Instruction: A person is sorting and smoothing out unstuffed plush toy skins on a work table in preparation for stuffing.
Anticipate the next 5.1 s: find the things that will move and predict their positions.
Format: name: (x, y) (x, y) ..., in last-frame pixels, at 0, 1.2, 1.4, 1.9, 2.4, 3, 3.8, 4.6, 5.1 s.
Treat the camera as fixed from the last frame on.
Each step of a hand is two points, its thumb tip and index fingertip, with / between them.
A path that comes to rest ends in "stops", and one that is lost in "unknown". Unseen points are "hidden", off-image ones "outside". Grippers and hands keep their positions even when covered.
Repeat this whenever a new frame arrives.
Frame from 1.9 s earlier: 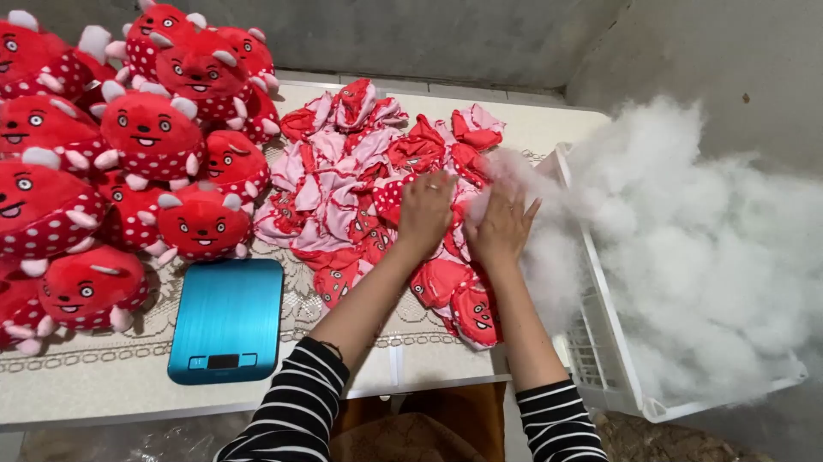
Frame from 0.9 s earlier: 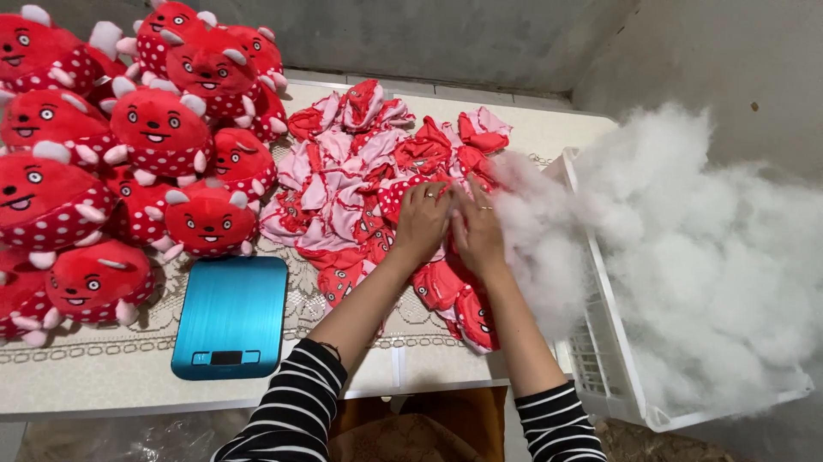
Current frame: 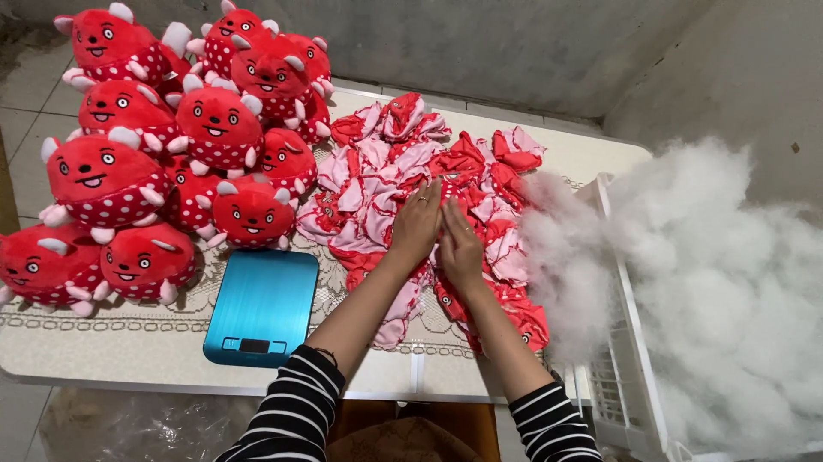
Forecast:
red polka-dot plush toy skin: (440, 196) (443, 194) (446, 194) (446, 203) (446, 214) (442, 214) (437, 216) stops
left hand: (438, 209)/(439, 180) (444, 216)/(444, 188) (435, 212)/(436, 185) (452, 226)/(459, 202) (428, 221)/(446, 200) (432, 216)/(448, 193) (428, 222)/(442, 205) (422, 214)/(434, 196) (423, 212)/(434, 192)
right hand: (447, 232)/(440, 205) (450, 202)/(451, 187) (440, 215)/(438, 197) (453, 204)/(446, 188) (443, 205)/(458, 195) (446, 211)/(448, 191) (447, 207)/(437, 195) (444, 208)/(440, 200) (423, 230)/(435, 187)

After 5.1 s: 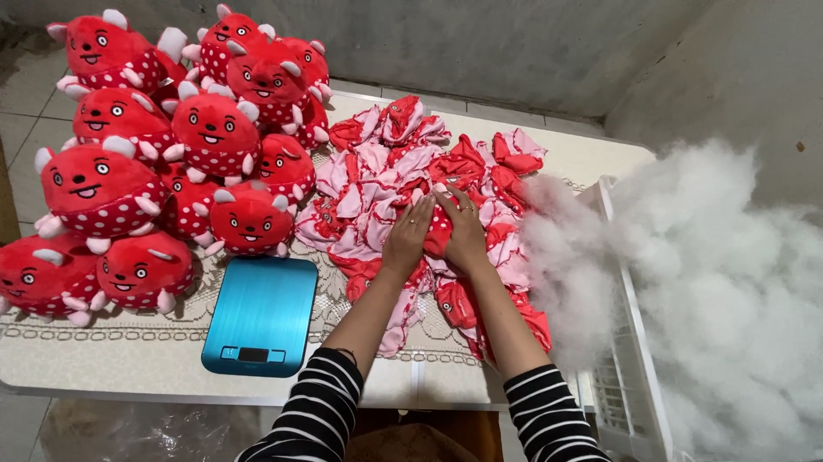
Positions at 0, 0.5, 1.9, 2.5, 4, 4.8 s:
right hand: (424, 238)/(436, 193) (450, 215)/(437, 198) (453, 212)/(444, 206) (445, 227)/(443, 196) (449, 230)/(437, 190) (444, 234)/(440, 224)

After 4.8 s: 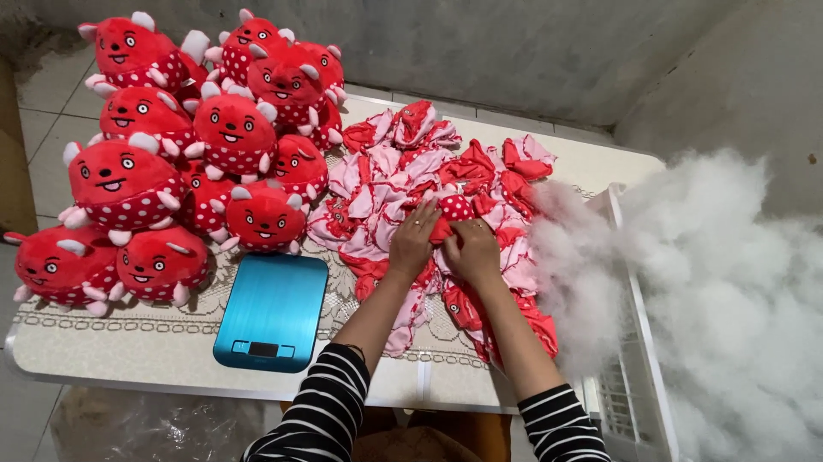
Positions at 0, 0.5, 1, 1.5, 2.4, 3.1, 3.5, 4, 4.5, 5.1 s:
left hand: (428, 228)/(440, 208) (439, 233)/(441, 221) (439, 231)/(440, 222) (451, 239)/(443, 222) (444, 230)/(450, 223) (437, 229)/(442, 215) (434, 226)/(441, 204) (435, 225)/(447, 217) (445, 248)/(449, 218) (514, 248)/(533, 220)
right hand: (454, 235)/(449, 226) (454, 231)/(448, 217) (453, 237)/(450, 220) (452, 234)/(447, 208) (457, 229)/(451, 210) (457, 227)/(447, 212) (455, 228)/(445, 215) (455, 230)/(451, 215) (458, 246)/(450, 212) (531, 257)/(544, 219)

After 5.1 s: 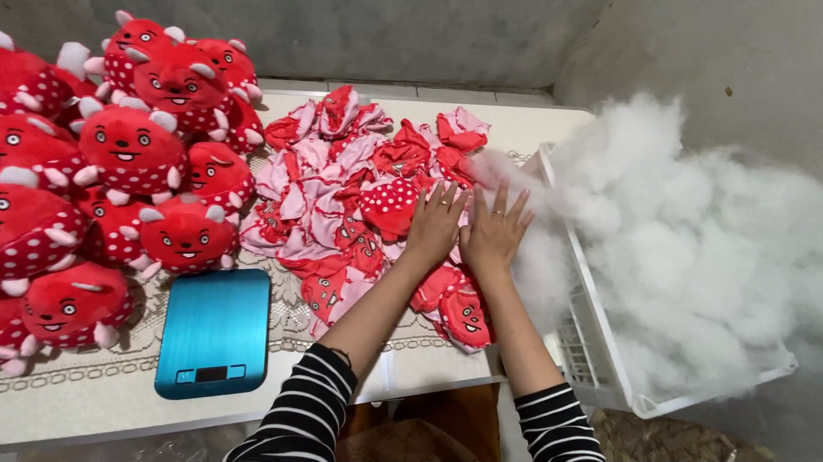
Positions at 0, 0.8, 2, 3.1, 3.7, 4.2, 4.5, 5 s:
tuft of white stuffing: (495, 176) (478, 194) (461, 211) (442, 205) (409, 214) (392, 211) (420, 198) (416, 207)
left hand: (454, 223)/(467, 191) (461, 221)/(461, 220) (452, 201)/(456, 192) (429, 199)/(428, 192) (402, 222)/(400, 186) (387, 213)/(385, 180) (386, 204)/(376, 172) (398, 217)/(407, 175)
right hand: (471, 229)/(477, 188) (466, 240)/(491, 183) (457, 225)/(464, 190) (459, 224)/(454, 171) (416, 211)/(404, 198) (400, 217)/(393, 204) (428, 200)/(425, 193) (406, 201)/(414, 193)

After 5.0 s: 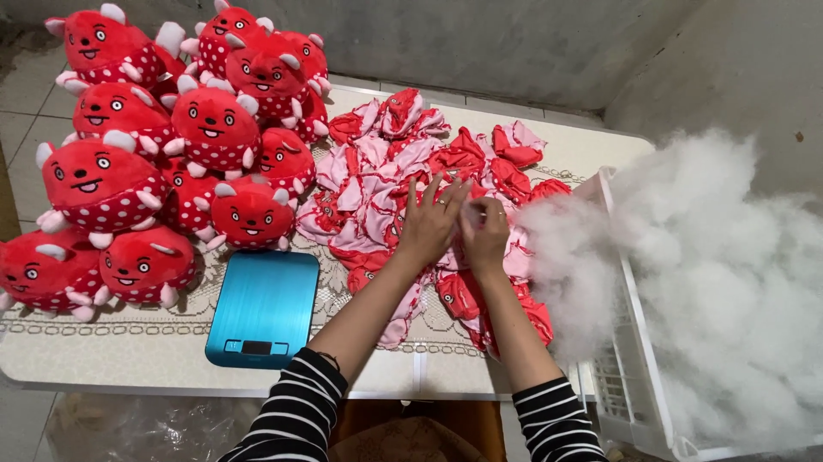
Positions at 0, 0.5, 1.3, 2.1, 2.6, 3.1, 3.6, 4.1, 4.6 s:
tuft of white stuffing: (471, 214) (465, 211) (455, 206) (472, 204) hidden hidden hidden hidden hidden
left hand: (454, 222)/(471, 182) (457, 202)/(466, 182) (447, 212)/(458, 173) (443, 217)/(445, 180) (441, 205)/(441, 173) (447, 211)/(450, 182) (440, 205)/(441, 177) (451, 223)/(462, 194) (424, 218)/(443, 183)
right hand: (462, 207)/(473, 201) (465, 207)/(467, 182) (480, 224)/(492, 207) (461, 209)/(459, 203) (444, 216)/(450, 203) (445, 193)/(450, 180) (441, 210)/(451, 199) (451, 194)/(451, 186) (450, 218)/(438, 203)

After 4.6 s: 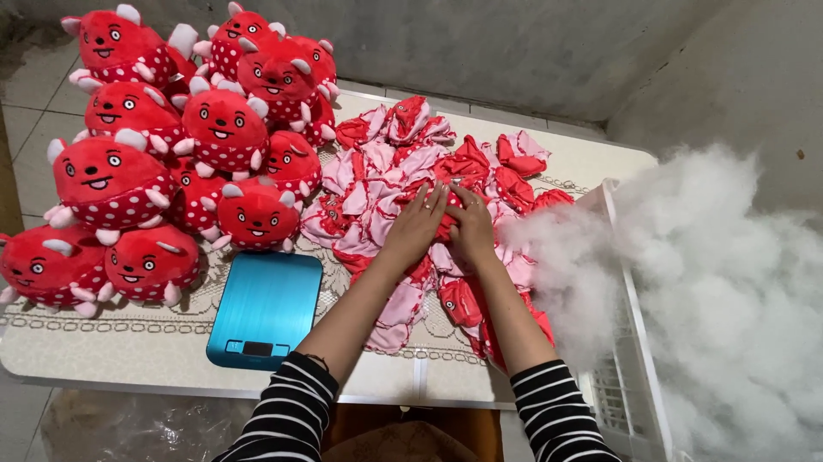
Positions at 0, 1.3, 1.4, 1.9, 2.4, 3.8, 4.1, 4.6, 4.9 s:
left hand: (428, 226)/(448, 191) (441, 234)/(451, 217) (439, 233)/(450, 213) (433, 231)/(448, 209) (419, 219)/(434, 198) (412, 217)/(427, 198) (415, 222)/(429, 200) (427, 231)/(442, 212) (412, 230)/(435, 202)
right hand: (454, 226)/(442, 211) (464, 209)/(462, 205) (463, 210)/(461, 206) (456, 214)/(460, 207) (449, 220)/(439, 199) (451, 212)/(445, 211) (458, 219)/(447, 204) (445, 208)/(446, 194) (447, 230)/(438, 189)

